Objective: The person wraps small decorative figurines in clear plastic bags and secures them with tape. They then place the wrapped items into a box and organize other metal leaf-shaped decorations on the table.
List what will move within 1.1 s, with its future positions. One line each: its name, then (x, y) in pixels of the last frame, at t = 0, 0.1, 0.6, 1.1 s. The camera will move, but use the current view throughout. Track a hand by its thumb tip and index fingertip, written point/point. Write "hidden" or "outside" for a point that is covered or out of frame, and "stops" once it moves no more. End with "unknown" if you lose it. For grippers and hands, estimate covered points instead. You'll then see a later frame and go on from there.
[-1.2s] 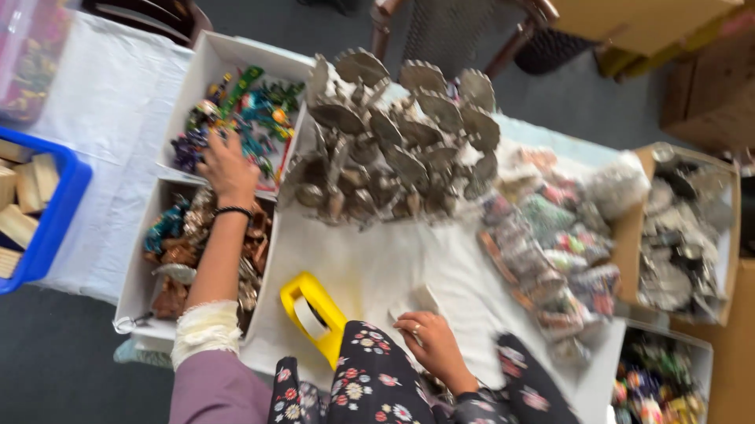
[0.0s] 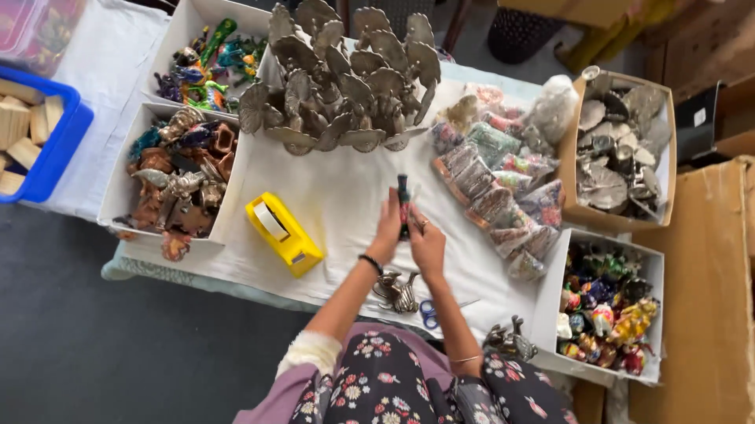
teal animal figurine: (403, 206) (396, 198) (387, 213) (391, 213)
small clear plastic bag: (418, 220) (423, 241) (378, 204) (407, 219)
left hand: (390, 195)/(405, 208) (390, 199)/(390, 202) (376, 228)/(377, 224) (384, 219)/(390, 212)
right hand: (415, 222)/(419, 205) (428, 227)/(429, 211) (372, 211)/(374, 211) (400, 218)/(402, 205)

